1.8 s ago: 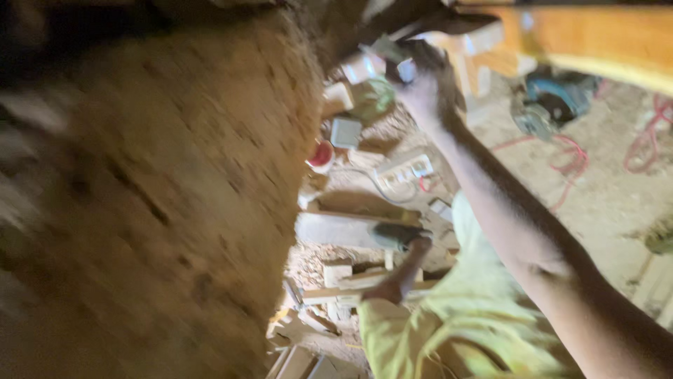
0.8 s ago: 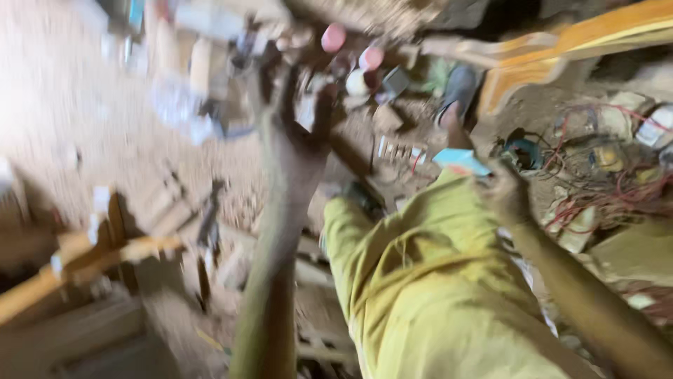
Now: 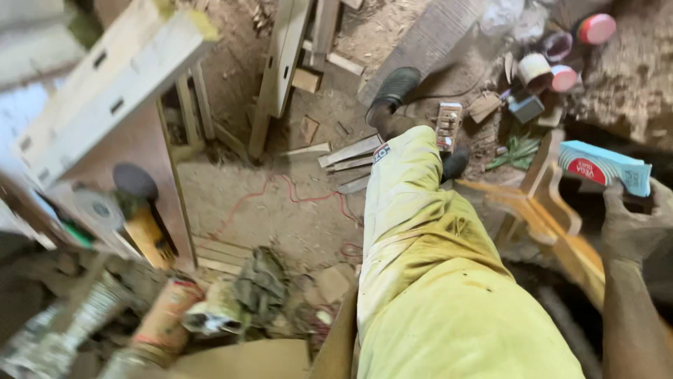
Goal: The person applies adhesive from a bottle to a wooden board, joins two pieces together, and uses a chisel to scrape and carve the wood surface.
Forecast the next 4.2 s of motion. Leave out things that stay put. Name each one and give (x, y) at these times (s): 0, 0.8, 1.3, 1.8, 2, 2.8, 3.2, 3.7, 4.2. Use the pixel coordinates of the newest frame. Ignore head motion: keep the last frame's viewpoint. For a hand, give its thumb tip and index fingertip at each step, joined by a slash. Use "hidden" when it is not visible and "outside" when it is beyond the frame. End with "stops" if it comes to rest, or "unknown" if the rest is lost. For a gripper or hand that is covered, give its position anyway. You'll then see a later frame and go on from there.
light blue glue carton: (603, 168) (556, 110) (465, 172) (366, 171) (351, 195) (225, 260) (68, 245) outside outside
left hand: (377, 267)/(380, 264) (361, 308)/(362, 306) (219, 260)/(207, 257) (164, 226)/(164, 224) (156, 228)/(158, 224) (197, 288)/(200, 283) (52, 276)/(45, 260) outside outside
right hand: (616, 191)/(635, 186) (578, 127)/(591, 115) (438, 170)/(446, 160) (349, 176)/(356, 166) (336, 190)/(342, 180) (224, 272)/(228, 263) (64, 258)/(56, 243) outside outside

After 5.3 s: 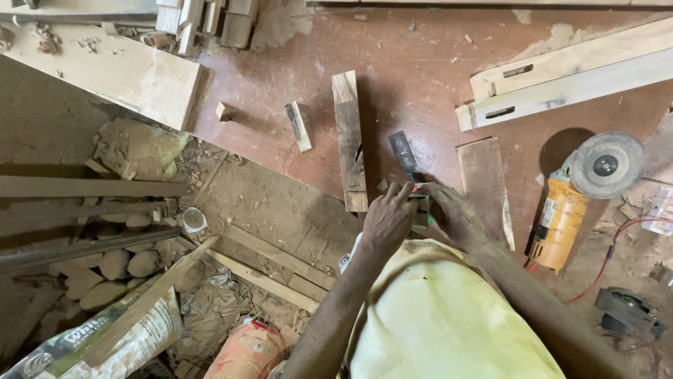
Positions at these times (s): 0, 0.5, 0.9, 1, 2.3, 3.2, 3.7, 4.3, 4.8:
light blue glue carton: (420, 197) (425, 189) (449, 181) (454, 182) (460, 165) stops
white glue bottle with red label: hidden (424, 188) (408, 175) (407, 174) (382, 174) (385, 177) (415, 191) (572, 253) (593, 281)
left hand: (409, 213)/(406, 212) (404, 204)/(411, 192) (404, 190)/(408, 180) (400, 192)/(408, 177) (364, 169)/(355, 172) (354, 174)/(348, 171) (381, 155)/(376, 155) (505, 219)/(504, 213) (510, 201)/(510, 198)
right hand: (432, 220)/(422, 188) (434, 193)/(431, 176) (445, 188)/(456, 166) (445, 188)/(462, 162) (389, 183)/(389, 163) (387, 185)/(389, 164) (417, 200)/(419, 179) (552, 257)/(570, 247) (575, 285)/(591, 274)

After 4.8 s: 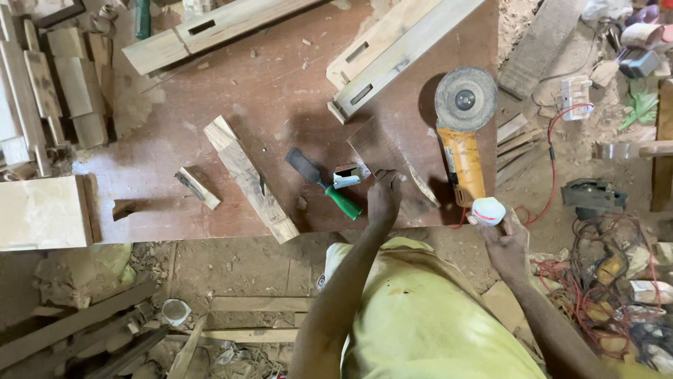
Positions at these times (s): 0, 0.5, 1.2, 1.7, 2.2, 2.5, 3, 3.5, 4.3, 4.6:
white glue bottle with red label: (488, 212) (447, 207) (281, 213) (258, 208) (248, 204) (243, 207) (240, 209) (245, 198) (245, 200) (249, 196)
wooden board with a dark crack: (251, 179) (253, 188) (265, 181) (272, 172) (275, 173) (274, 175) (271, 175) (269, 177) (264, 180) (263, 181)
left hand: (398, 178)/(398, 175) (316, 234)/(299, 238) (282, 252)/(267, 257) (251, 260)/(228, 252) (256, 257)/(231, 251) stops
right hand: (477, 222)/(484, 206) (439, 219)/(443, 199) (293, 224)/(295, 202) (272, 213)/(269, 194) (265, 204)/(259, 187) (263, 203)/(251, 189) (262, 203)/(249, 193) (268, 191)/(254, 182) (268, 193)/(252, 182) (270, 191)/(257, 179)

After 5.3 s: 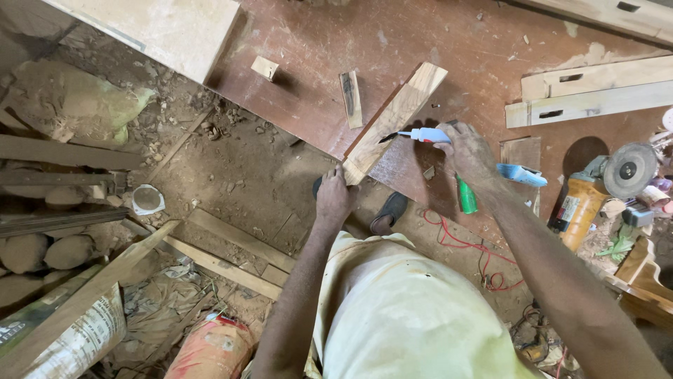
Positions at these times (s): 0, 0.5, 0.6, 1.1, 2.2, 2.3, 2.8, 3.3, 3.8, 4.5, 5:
white glue bottle with red label: (429, 135) (435, 147) (434, 151) (446, 152) (487, 80) (483, 87) stops
wooden board with a dark crack: (393, 124) (396, 121) (395, 121) (409, 121) (435, 97) (435, 97) (435, 97) (435, 97) (416, 108) stops
small wooden wedge: (351, 100) (351, 100) (351, 100) (351, 100) (351, 100) (351, 100) (341, 92) (408, 125) (406, 140) (403, 139) (399, 132)
left hand: (357, 188)/(337, 164) (357, 187)/(336, 162) (357, 186)/(336, 162) (356, 182)/(339, 159) (349, 104)/(336, 99) (346, 91)/(336, 90) (351, 89)/(333, 90) (410, 137)/(402, 119) (369, 176)/(353, 140) (362, 175)/(354, 143) (380, 149)/(359, 119)
right hand: (436, 145)/(440, 127) (430, 158)/(440, 141) (429, 162)/(439, 146) (434, 162)/(448, 155) (464, 96)/(500, 90) (450, 121)/(479, 112) (399, 198)/(402, 188) (422, 132)/(434, 115) (428, 138)/(440, 125) (417, 137)/(432, 121) (413, 131)/(430, 118)

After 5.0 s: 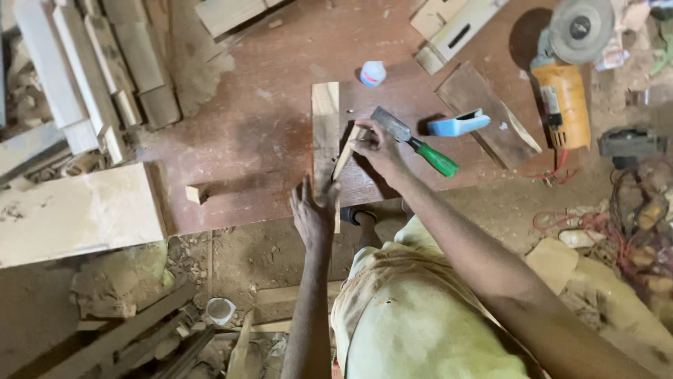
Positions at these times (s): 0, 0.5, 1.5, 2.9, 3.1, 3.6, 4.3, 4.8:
wooden board with a dark crack: (326, 153) (331, 148) (295, 150) (296, 154) (295, 152) (295, 156) (295, 155) (276, 152)
small wooden wedge: (348, 151) (347, 141) (324, 149) (325, 156) (325, 155) (323, 159) (328, 162) (322, 165)
green-handled chisel: (414, 142) (410, 134) (373, 142) (368, 155) (364, 164) (366, 150) (367, 189) (348, 196)
left hand: (336, 186)/(304, 176) (339, 168)/(323, 157) (318, 175)/(291, 168) (314, 182)/(291, 163) (315, 182)/(289, 162) (311, 184)/(287, 163) (313, 193)/(295, 175) (307, 192)/(302, 188)
right hand: (352, 149)/(356, 126) (397, 152)/(401, 127) (375, 166)/(379, 149) (369, 186)/(375, 167) (365, 186)/(370, 172) (364, 177)/(367, 161) (354, 220)/(358, 217) (344, 221)/(353, 237)

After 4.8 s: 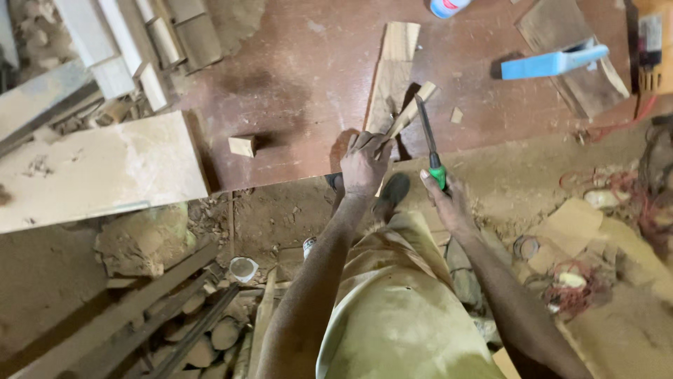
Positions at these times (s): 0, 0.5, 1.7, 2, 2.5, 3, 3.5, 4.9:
small wooden wedge: (410, 111) (411, 107) (420, 114) (422, 114) (418, 116) (437, 129) (431, 113) (405, 115)
green-handled chisel: (431, 147) (405, 135) (481, 102) (486, 74) (486, 72) (518, 90) (511, 73) (474, 70)
left hand: (391, 142)/(385, 137) (384, 140)/(385, 137) (408, 152)/(397, 154) (401, 166)/(391, 167) (402, 164)/(393, 153) (412, 169)/(408, 159) (389, 156)/(382, 148) (395, 151)/(362, 128)
right hand: (426, 174)/(432, 191) (411, 154)/(415, 175) (454, 134)/(466, 135) (438, 111)/(458, 104) (428, 107)/(457, 92) (460, 114)/(484, 103) (454, 98)/(482, 88) (424, 95)/(452, 87)

